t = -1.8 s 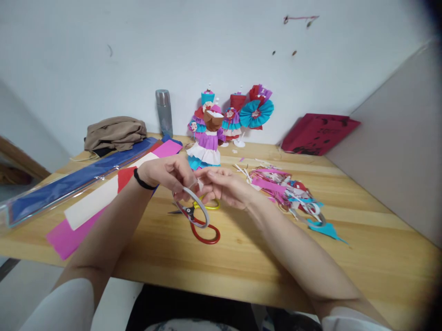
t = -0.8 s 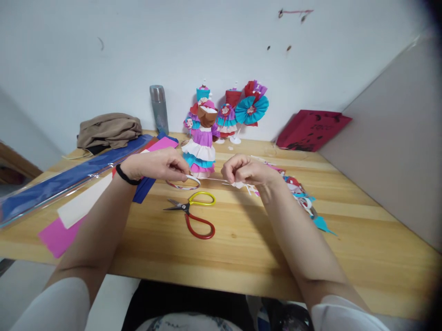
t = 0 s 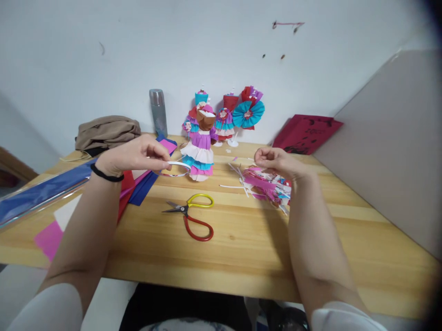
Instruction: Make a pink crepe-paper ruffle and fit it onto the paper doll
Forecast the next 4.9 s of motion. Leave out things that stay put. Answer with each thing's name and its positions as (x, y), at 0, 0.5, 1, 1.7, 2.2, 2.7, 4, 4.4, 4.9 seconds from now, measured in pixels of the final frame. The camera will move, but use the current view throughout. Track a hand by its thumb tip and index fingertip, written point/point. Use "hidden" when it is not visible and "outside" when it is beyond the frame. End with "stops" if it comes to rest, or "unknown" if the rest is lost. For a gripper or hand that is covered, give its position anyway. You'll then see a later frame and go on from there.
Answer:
thin white tape roll: (174, 168) (183, 176) (184, 176) (182, 172) (187, 178) (190, 178) (189, 160) (178, 174) (142, 174)
left hand: (173, 171)/(169, 173) (182, 178)/(177, 184) (183, 179)/(178, 184) (182, 174)/(176, 179) (188, 178)/(180, 185) (191, 179)/(181, 186) (182, 157)/(187, 160) (185, 187)/(187, 188) (145, 187)/(148, 188)
right hand: (254, 165)/(259, 164) (264, 169)/(265, 170) unknown

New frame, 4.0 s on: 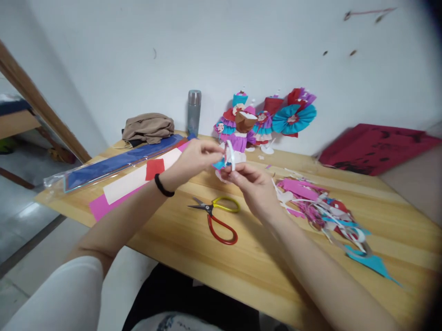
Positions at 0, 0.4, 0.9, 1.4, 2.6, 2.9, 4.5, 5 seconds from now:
thin white tape roll: (229, 157) (214, 169) (175, 165) hidden (170, 174) stops
left hand: (220, 154)/(224, 157) (220, 184)/(220, 186) (177, 178)/(178, 179) (197, 176)/(197, 173) unknown
right hand: (229, 172)/(227, 173) (208, 189)/(205, 188) (216, 200)/(215, 205) (238, 167)/(244, 175) (237, 155)/(240, 160) (234, 157)/(238, 160) (237, 159)/(233, 165) (268, 128)/(268, 137)

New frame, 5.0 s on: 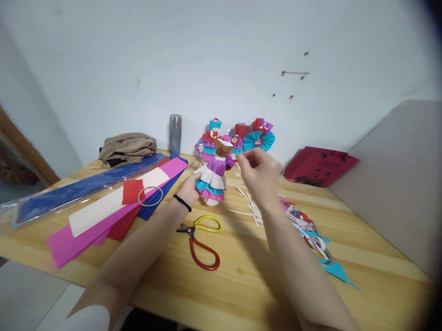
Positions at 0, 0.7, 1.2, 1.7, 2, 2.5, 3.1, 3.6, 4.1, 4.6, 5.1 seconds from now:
left hand: (204, 172)/(206, 167) (196, 167)/(196, 165) (211, 173)/(211, 174) (211, 173)/(208, 176) (214, 172)/(211, 176) (214, 172)/(212, 176) (212, 169)/(215, 169) (214, 171)/(214, 175) (205, 167)/(209, 161) unknown
right hand: (236, 154)/(238, 161) (229, 130)/(227, 132) (227, 129)/(226, 132) (227, 130)/(225, 134) (225, 127)/(223, 134) (245, 133)/(244, 138) (226, 179)/(228, 185) (221, 178)/(225, 180) (222, 179)/(224, 185) (221, 179)/(223, 186) (223, 180)/(228, 189)

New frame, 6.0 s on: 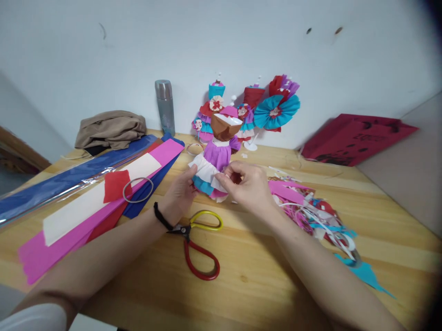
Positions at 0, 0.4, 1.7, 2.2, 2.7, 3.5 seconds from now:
right hand: (218, 174)/(229, 185) (222, 172)/(232, 183) (227, 169)/(231, 175) (229, 172)/(231, 180) (225, 167)/(232, 173) (227, 170)/(230, 174)

